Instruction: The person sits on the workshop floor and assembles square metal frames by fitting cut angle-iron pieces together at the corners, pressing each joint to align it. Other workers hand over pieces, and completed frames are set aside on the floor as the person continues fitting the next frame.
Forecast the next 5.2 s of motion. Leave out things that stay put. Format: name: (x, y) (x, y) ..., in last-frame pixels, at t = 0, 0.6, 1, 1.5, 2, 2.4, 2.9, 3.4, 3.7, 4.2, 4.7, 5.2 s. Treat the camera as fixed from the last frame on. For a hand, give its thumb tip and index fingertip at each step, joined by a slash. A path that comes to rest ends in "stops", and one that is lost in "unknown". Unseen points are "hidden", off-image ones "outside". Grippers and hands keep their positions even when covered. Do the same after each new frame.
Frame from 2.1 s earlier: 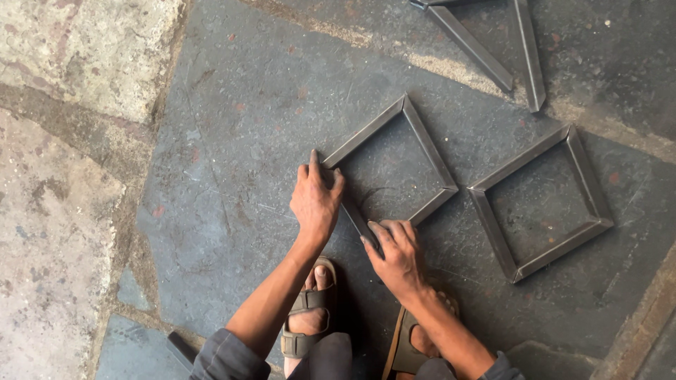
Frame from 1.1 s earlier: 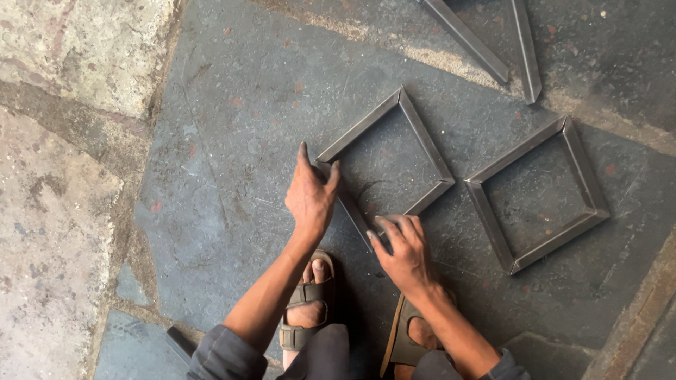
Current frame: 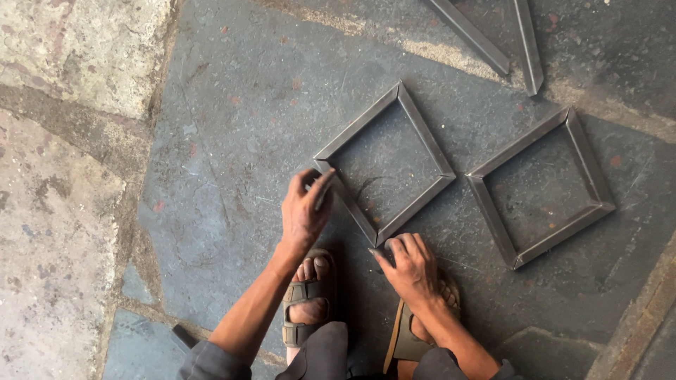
left hand: (326, 191)/(326, 170) (307, 174)/(311, 157) (313, 178)/(309, 157) (314, 178)/(309, 159) (314, 177)/(311, 159) (315, 176)/(311, 157) (314, 176)/(310, 158) (314, 176)/(310, 157) (310, 174)/(307, 156) (343, 104)/(357, 81) (387, 97)/(390, 83) (372, 94)/(383, 62)
right hand: (377, 253)/(389, 244) (376, 252)/(388, 247) (376, 252)/(389, 246) (377, 253)/(387, 247) (378, 253)/(389, 247) (377, 253)/(387, 247) (375, 253)/(386, 247) (375, 253)/(384, 246) (373, 257)/(387, 245) (439, 216)/(455, 197) (439, 223)/(451, 204) (445, 209)/(463, 191)

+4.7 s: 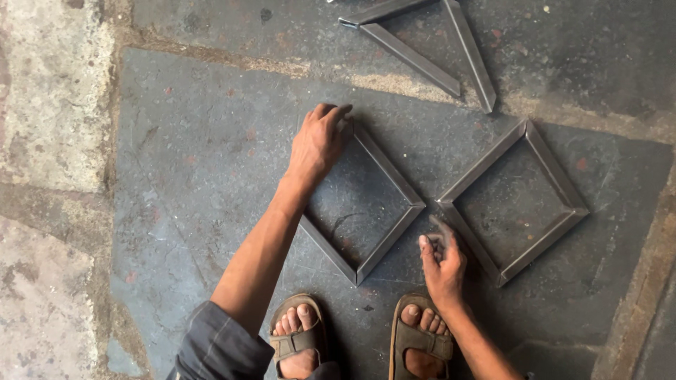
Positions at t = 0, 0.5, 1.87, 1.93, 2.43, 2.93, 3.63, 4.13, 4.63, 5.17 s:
mitred steel tube piece: hidden hidden (377, 46) (374, 40) hidden hidden (220, 125) (209, 154) (252, 170) (255, 162)
mitred steel tube piece: hidden hidden (449, 111) (445, 103) (350, 187) (248, 278) (194, 316) (194, 338) (216, 310) (216, 310)
mitred steel tube piece: hidden hidden (400, 42) (393, 42) hidden hidden (200, 195) (188, 191) (151, 196) (151, 196)
mitred steel tube piece: hidden hidden (448, 121) (442, 111) (340, 198) (235, 287) (175, 324) (155, 349) (149, 347) (149, 347)
left hand: (349, 126)/(350, 111) (332, 127)/(337, 94) (368, 60)/(360, 10) (359, 62)/(367, 23) (353, 50)/(380, 20) (307, 110)/(332, 86) (198, 117)/(235, 112) (196, 149)/(221, 141) (223, 155)/(249, 164) (239, 160)/(258, 152)
right hand: (422, 241)/(432, 219) (425, 230)/(439, 209) (363, 127)/(409, 93) (378, 92)/(406, 78) (434, 45)/(447, 41) (219, 278)/(232, 286) (176, 300)/(172, 335) (174, 318)/(167, 328) (187, 220)/(212, 235) (174, 272)/(176, 286)

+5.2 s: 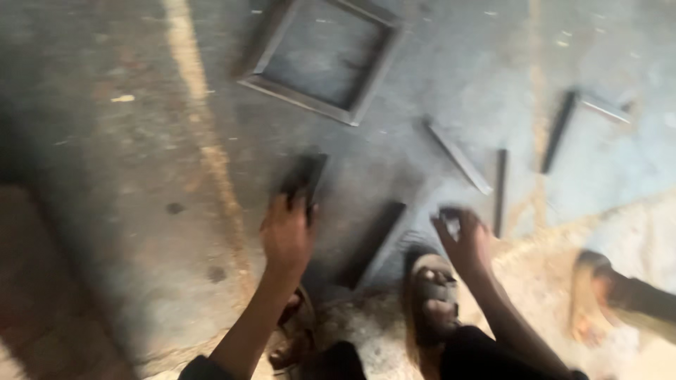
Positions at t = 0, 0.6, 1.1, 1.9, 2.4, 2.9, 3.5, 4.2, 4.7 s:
mitred steel tube piece: (309, 190) (305, 192) (321, 202) (321, 218) stops
mitred steel tube piece: (457, 155) (438, 146) (410, 141) (368, 162) (362, 161) stops
mitred steel tube piece: (378, 246) (378, 246) (378, 246) (378, 246) (378, 246) (366, 255) (367, 247) (367, 252) (362, 251)
left hand: (314, 205)/(299, 192) (301, 212)/(290, 201) (322, 221)/(305, 202) (325, 231)/(303, 196) (323, 222)/(286, 197) (301, 279)/(295, 264) (304, 274)/(296, 260) (316, 286)/(306, 270) (310, 289)/(305, 272)
right hand: (434, 220)/(446, 213) (417, 149)/(415, 126) (398, 143)/(401, 127) (328, 180)/(318, 162) (331, 182)/(323, 158) (379, 254)/(360, 244) (366, 251)/(347, 242) (355, 260)/(343, 248) (354, 260)/(339, 248)

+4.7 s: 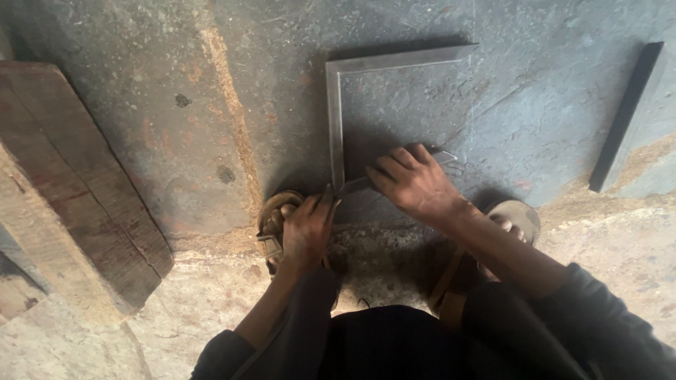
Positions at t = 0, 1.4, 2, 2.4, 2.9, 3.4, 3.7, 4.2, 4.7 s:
mitred steel tube piece: (628, 117) (628, 117) (559, 128) (490, 110) (476, 108) (459, 106) stops
right hand: (388, 184)/(371, 167) (494, 161)/(519, 146) (560, 139)/(533, 142) (472, 143)/(502, 126) (462, 130)/(485, 122) (444, 122)/(468, 116) (446, 122)/(470, 117) (464, 183)/(475, 151) (463, 187)/(462, 173)

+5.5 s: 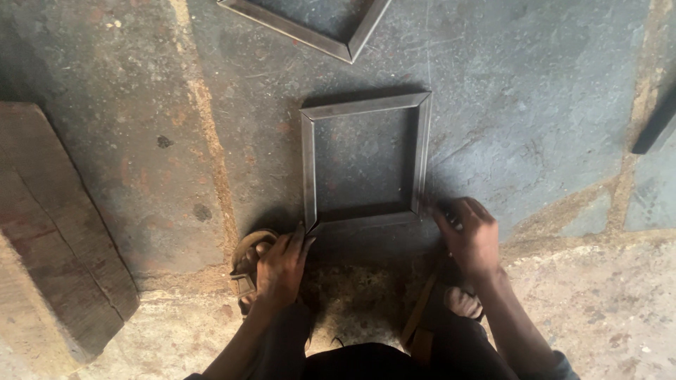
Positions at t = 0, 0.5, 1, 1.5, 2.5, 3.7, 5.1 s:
mitred steel tube piece: (423, 155) (423, 155) (425, 154) (425, 156) (419, 157) (407, 155) (417, 160)
left hand: (309, 245)/(302, 226) (311, 240)/(300, 221) (310, 238)/(300, 221) (306, 240)/(300, 224) (390, 234)/(385, 198) (386, 226)/(392, 208) (380, 116)/(394, 88)
right hand: (431, 213)/(441, 206) (408, 198)/(436, 196) (416, 206)/(433, 196) (422, 225)/(428, 217) (428, 227)/(437, 199) (413, 234)/(417, 217) (414, 139)/(427, 120)

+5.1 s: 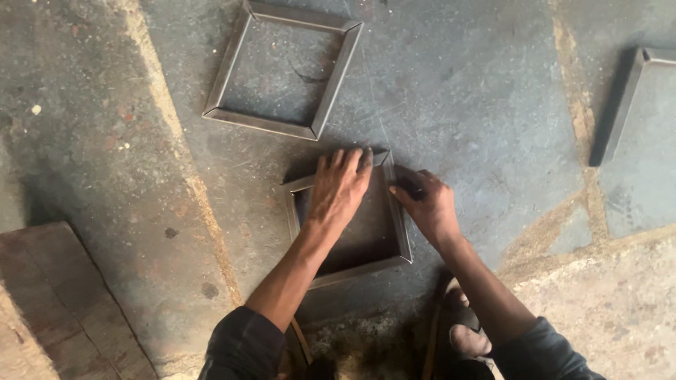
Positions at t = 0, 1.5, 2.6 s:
mitred steel tube piece: (333, 174) (349, 165) (349, 164)
left hand: (358, 175)/(366, 149) (325, 251)/(295, 224) (313, 247)/(287, 215)
right hand: (393, 189)/(401, 171) (316, 193)/(303, 172) (332, 273)/(329, 246)

